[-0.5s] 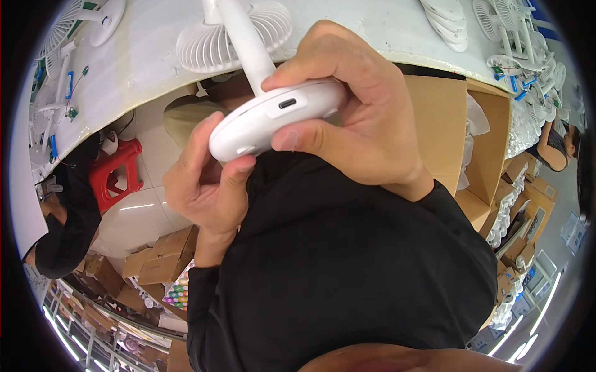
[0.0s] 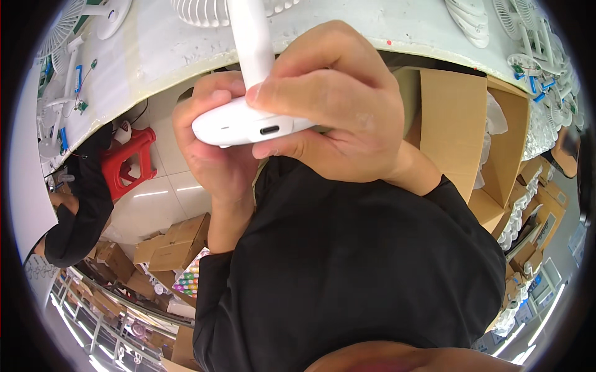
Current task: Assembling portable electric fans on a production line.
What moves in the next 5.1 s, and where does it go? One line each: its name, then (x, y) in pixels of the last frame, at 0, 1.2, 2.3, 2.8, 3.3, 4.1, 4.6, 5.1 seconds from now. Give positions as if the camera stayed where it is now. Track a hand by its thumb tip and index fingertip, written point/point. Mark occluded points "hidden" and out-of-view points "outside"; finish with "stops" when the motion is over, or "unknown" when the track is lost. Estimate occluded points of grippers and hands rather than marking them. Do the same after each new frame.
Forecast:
white portable desk fan: (254, 54) (296, 69) (357, 50) (295, 51) (297, 61) (335, 62) (318, 56) (315, 79)
left hand: (173, 124)/(224, 98) (196, 81)/(216, 86) (155, 42)/(239, 32) (126, 139)/(230, 105) (126, 121)/(232, 102) (160, 103)/(255, 58) (153, 88)/(239, 61) (130, 131)/(226, 79)
right hand: (251, 152)/(245, 104) (259, 138)/(206, 70) (295, 117)/(260, 47) (245, 130)/(222, 54) (255, 147)/(228, 51) (294, 164)/(254, 28) (286, 133)/(249, 35) (290, 156)/(229, 58)

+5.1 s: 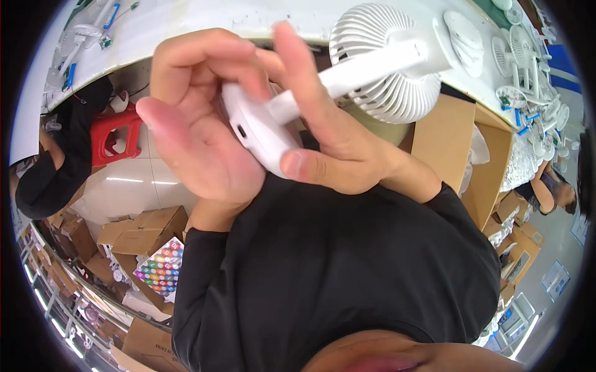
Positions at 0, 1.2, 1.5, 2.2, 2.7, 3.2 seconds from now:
white portable desk fan: (346, 76) (381, 90) (336, 26) outside outside outside
left hand: (134, 91)/(243, 66) (162, 94)/(224, 66) (217, 23)/(232, 32) (273, 6)/(276, 4) outside outside
right hand: (282, 160)/(249, 48) (315, 168)/(285, 80) (276, 104)/(253, 60) outside outside outside

